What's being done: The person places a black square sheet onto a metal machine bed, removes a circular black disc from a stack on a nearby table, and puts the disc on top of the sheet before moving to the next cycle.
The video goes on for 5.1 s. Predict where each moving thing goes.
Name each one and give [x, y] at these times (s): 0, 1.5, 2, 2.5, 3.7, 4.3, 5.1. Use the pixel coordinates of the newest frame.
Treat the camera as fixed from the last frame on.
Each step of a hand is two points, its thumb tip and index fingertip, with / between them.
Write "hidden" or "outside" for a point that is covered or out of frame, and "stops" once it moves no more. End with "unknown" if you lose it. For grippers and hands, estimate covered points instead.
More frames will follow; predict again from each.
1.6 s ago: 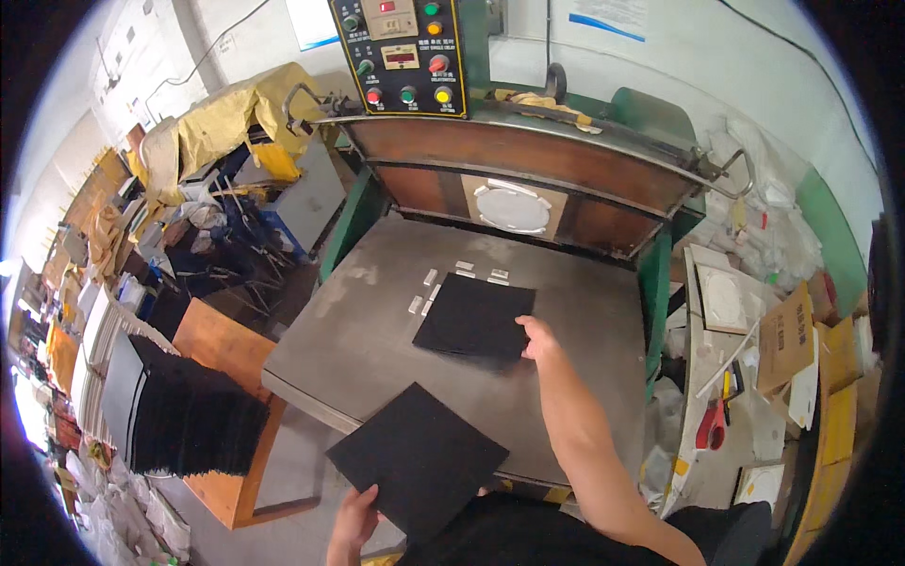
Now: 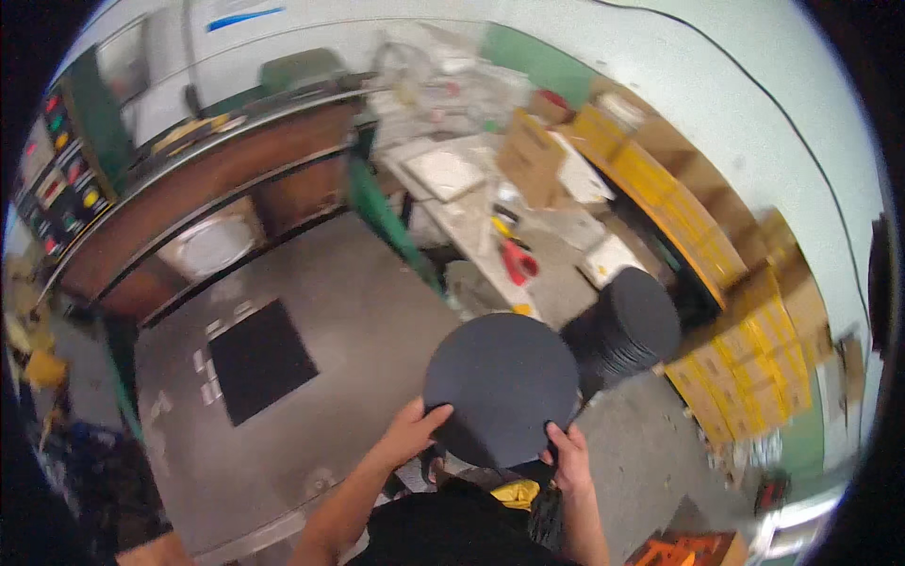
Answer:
black sheet with disc cut: [502, 389] [648, 316] stops
black sheet with disc cut: [262, 361] hidden hidden hidden [286, 328] [269, 299] [456, 334]
black sheet with disc cut: hidden hidden hidden hidden [326, 493] [283, 396] [261, 359]
left hand: [447, 410]/[449, 406] [521, 368]/[519, 366] unknown
right hand: [553, 426]/[550, 423] [546, 465]/[546, 465] [455, 431]/[457, 429] [409, 477]/[413, 477] [324, 303]/[326, 305] [325, 286]/[318, 285] [514, 353]/[513, 339]

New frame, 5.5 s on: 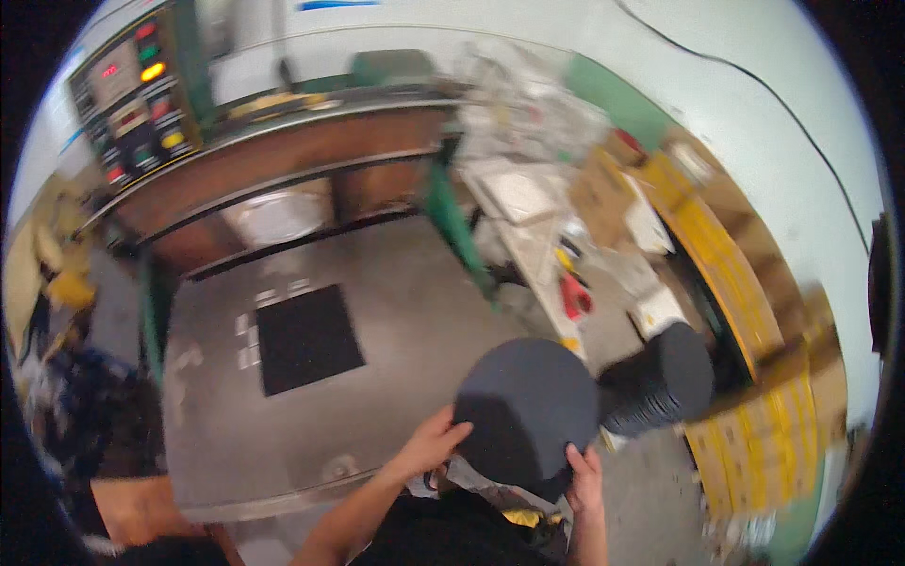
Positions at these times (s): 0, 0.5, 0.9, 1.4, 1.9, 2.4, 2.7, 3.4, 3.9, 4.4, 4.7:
black sheet with disc cut: [526, 410] [633, 352] [694, 366] stops
black sheet with disc cut: [308, 340] [308, 340] [308, 340] [308, 340] [308, 340] [308, 340] [308, 340] [308, 340] [301, 329] [462, 301] [489, 348]
black sheet with disc cut: hidden hidden hidden hidden hidden hidden hidden [337, 502] [346, 476] [304, 340] [294, 339]
black offcut frame: hidden [666, 516] [587, 539] hidden hidden hidden hidden hidden hidden hidden hidden
left hand: [468, 426]/[475, 412] [574, 370]/[575, 354] [666, 366]/[662, 360] [590, 424]/[585, 417] unknown
right hand: [573, 447]/[570, 435] [644, 533]/[641, 533] outside [552, 503]/[552, 503] [471, 462]/[474, 463] [440, 479]/[446, 477] [449, 475]/[454, 472] [382, 332]/[385, 333] [334, 316]/[334, 315] [512, 312]/[509, 306] [542, 361]/[548, 347]

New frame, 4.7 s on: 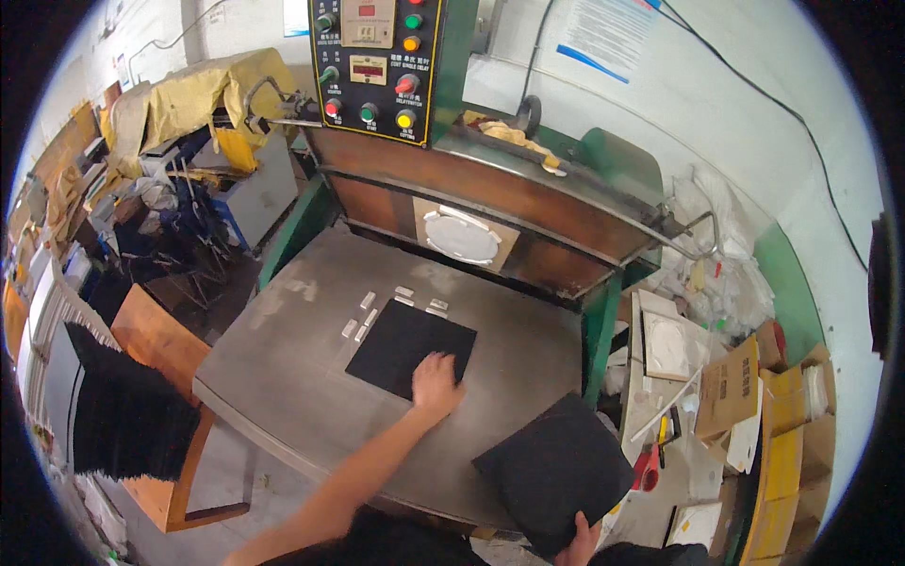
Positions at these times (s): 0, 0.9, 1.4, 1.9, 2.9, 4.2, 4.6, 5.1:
black sheet with disc cut: [554, 474] [568, 544] outside outside stops
black sheet with disc cut: [410, 351] [432, 371] [432, 371] hidden hidden [425, 349] [437, 335] [557, 458]
black sheet with disc cut: hidden hidden hidden hidden [59, 394] [333, 492] [384, 431] [420, 353]
left hand: [458, 379]/[451, 358] [521, 520]/[533, 511] outside outside [70, 445]/[73, 444] [293, 518]/[297, 506] [357, 468]/[362, 463] [403, 399]/[407, 402]
right hand: [582, 513]/[596, 503] outside outside outside [394, 517]/[397, 521] [470, 362]/[471, 365] [479, 354]/[476, 346] [581, 501]/[581, 492]

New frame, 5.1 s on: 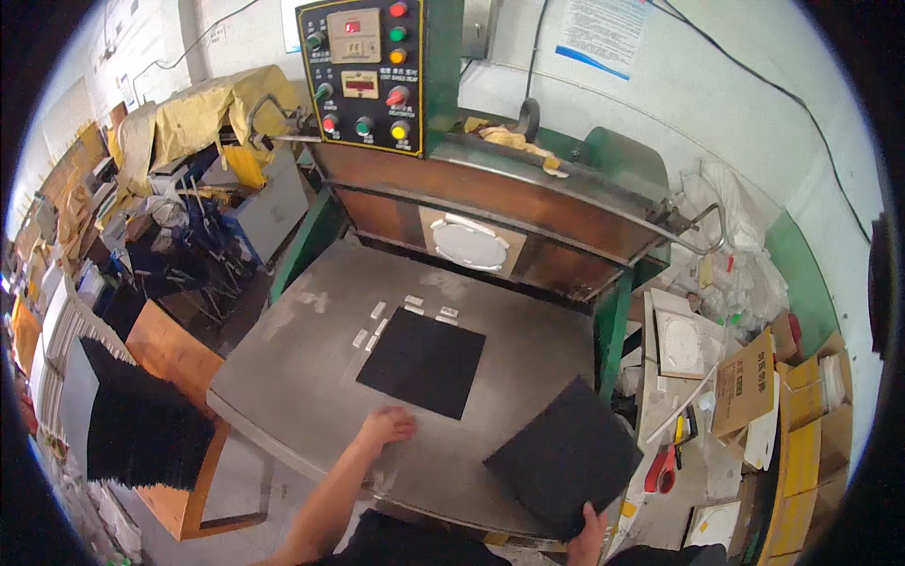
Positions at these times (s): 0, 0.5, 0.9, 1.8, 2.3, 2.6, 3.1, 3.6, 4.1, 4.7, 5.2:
black sheet with disc cut: [566, 458] [560, 503] [528, 550] outside outside stops
black sheet with disc cut: [421, 361] [417, 358] [426, 346] [426, 346] [426, 346] [426, 346] [426, 346] [426, 346] [426, 346] [414, 355] [505, 391]
black sheet with disc cut: hidden hidden hidden hidden hidden hidden [80, 420] [96, 471] [209, 442] [348, 509] [403, 369]
left hand: [407, 407]/[412, 410] [474, 372]/[470, 346] [470, 480]/[482, 490] outside [594, 560]/[596, 552] [244, 474]/[241, 465] [89, 481]/[93, 477] unknown
right hand: [592, 500]/[593, 491] [572, 557]/[588, 543] outside outside outside [522, 564]/[521, 562] [449, 521]/[452, 520] [473, 560]/[476, 562] [446, 493]/[437, 476] [453, 359]/[453, 361] [556, 418]/[551, 413]

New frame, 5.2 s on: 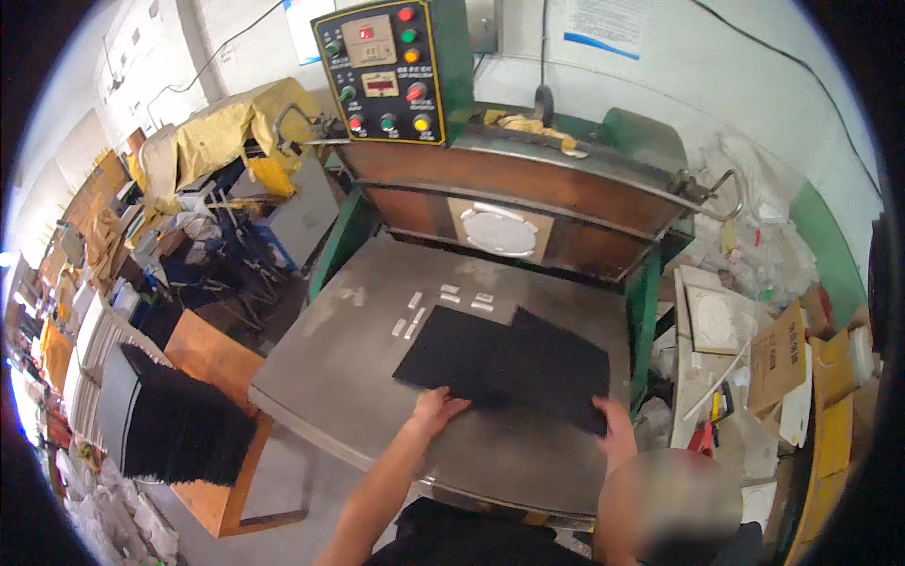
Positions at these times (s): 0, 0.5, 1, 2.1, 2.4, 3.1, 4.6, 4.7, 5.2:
black sheet with disc cut: [549, 371] [578, 473] [574, 529] outside outside stops
black sheet with disc cut: [450, 354] [458, 346] [467, 339] stops
black sheet with disc cut: hidden hidden hidden hidden hidden [126, 395] [370, 487] [381, 480] [411, 468]
left hand: [447, 386]/[452, 389] [514, 370]/[508, 345] [540, 420]/[549, 429] [715, 565]/[710, 560] [686, 554]/[682, 548] [125, 455]/[124, 456] [318, 509]/[325, 491] [328, 504]/[335, 490] [363, 499]/[370, 487]
right hand: [598, 399]/[593, 395] [610, 518]/[624, 509] outside/[583, 560] outside outside [490, 516]/[491, 518] [505, 351]/[510, 358] [517, 352]/[518, 356] [511, 337]/[511, 338]

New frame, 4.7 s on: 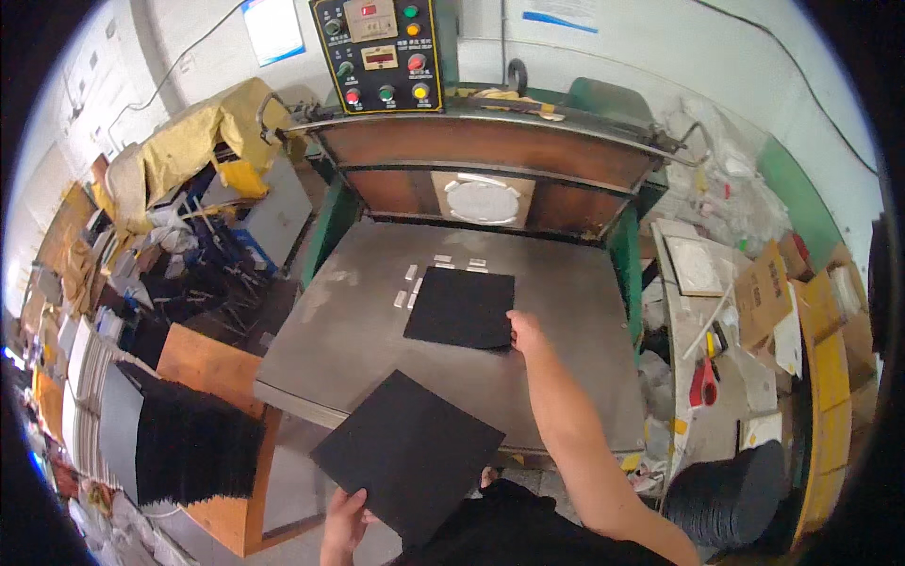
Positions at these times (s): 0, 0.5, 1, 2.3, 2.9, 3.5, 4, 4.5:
black sheet with disc cut: [461, 307] [461, 306] [486, 274] [632, 491] [678, 490] [775, 496] hidden hidden
black sheet with disc cut: [407, 456] [439, 431] [456, 378] [463, 304] stops
left hand: [359, 494]/[363, 479] [393, 480]/[396, 468] [426, 426]/[429, 418] [592, 454]/[603, 432] [659, 445]/[659, 432] [752, 470]/[747, 466] [487, 479]/[486, 469] [127, 477]/[135, 479]
right hand: [505, 311]/[506, 316] [497, 299]/[496, 301] [532, 287]/[525, 284] [624, 539]/[625, 533] outside outside [596, 526]/[599, 524] [533, 468]/[536, 470]

